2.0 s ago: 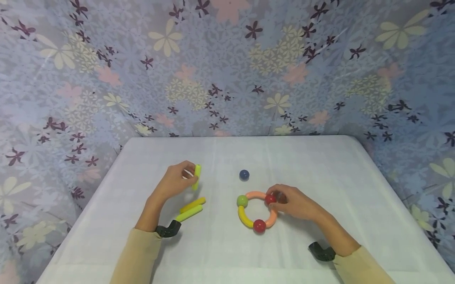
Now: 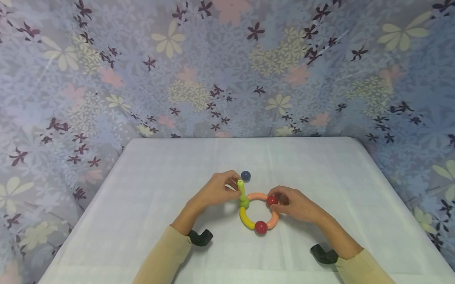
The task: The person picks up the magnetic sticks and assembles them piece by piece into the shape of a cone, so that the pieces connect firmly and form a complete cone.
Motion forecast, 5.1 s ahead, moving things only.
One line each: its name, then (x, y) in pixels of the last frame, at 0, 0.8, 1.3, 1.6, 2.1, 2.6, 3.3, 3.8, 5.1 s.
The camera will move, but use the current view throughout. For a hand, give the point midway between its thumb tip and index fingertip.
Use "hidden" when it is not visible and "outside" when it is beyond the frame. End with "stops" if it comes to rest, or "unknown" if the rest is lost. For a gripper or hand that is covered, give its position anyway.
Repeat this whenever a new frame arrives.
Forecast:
magnetic ring of curved sticks and balls: (259, 213) (259, 213) (259, 213) (259, 213) (258, 212) (257, 209) (256, 207) (254, 207) (251, 208)
lime green magnetic stick: (242, 189) (244, 190) (243, 190) (243, 189) (243, 186) (247, 181) (248, 179) (252, 178) (253, 179)
yellow magnetic stick: (194, 206) (194, 206) (194, 206) (194, 206) (195, 205) (194, 204) (197, 197) (199, 192) (225, 196)
left hand: (247, 188) (249, 188) (229, 188) (213, 190) (209, 198) (208, 198) (209, 191) (210, 188) (230, 189)
right hand: (274, 202) (275, 202) (274, 202) (276, 202) (277, 207) (276, 206) (275, 205) (274, 209) (271, 214)

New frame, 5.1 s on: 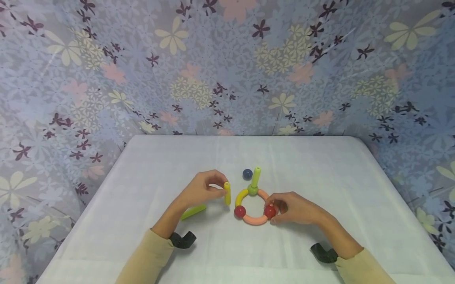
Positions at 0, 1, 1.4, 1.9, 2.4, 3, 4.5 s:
lime green magnetic stick: (256, 177) (255, 179) (255, 179) (259, 179) (263, 179) (269, 179) (270, 187)
yellow magnetic stick: (227, 194) (234, 197) (232, 197) (235, 196) (237, 193) (241, 188) (238, 182)
left hand: (233, 188) (239, 193) (239, 194) (233, 189) (217, 192) (207, 205) (207, 204)

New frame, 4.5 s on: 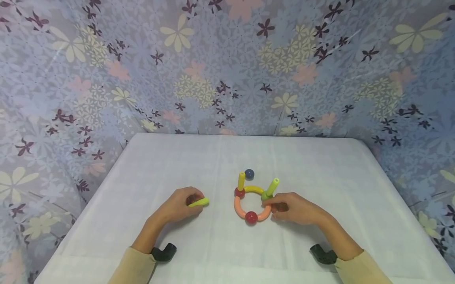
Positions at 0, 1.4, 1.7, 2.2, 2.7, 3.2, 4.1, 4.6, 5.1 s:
lime green magnetic stick: (198, 204) (221, 184) (229, 186) (241, 196) (250, 203) (251, 206) stops
left hand: (208, 203) (229, 180) (236, 181) (248, 191) (255, 199) (256, 204) (241, 173) (247, 181) (245, 183)

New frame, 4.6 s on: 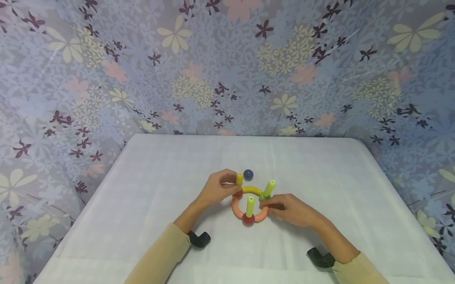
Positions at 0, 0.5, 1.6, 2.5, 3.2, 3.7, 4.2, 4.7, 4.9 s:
right hand: (269, 208) (267, 210) (275, 191) (256, 172) (256, 175) (259, 172) (259, 168) (256, 174) (256, 175)

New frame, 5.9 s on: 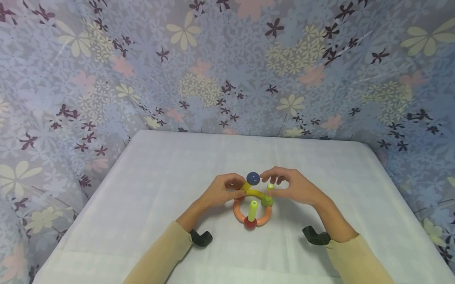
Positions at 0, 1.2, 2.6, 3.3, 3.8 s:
right hand: (268, 185) (268, 193) (260, 213) stops

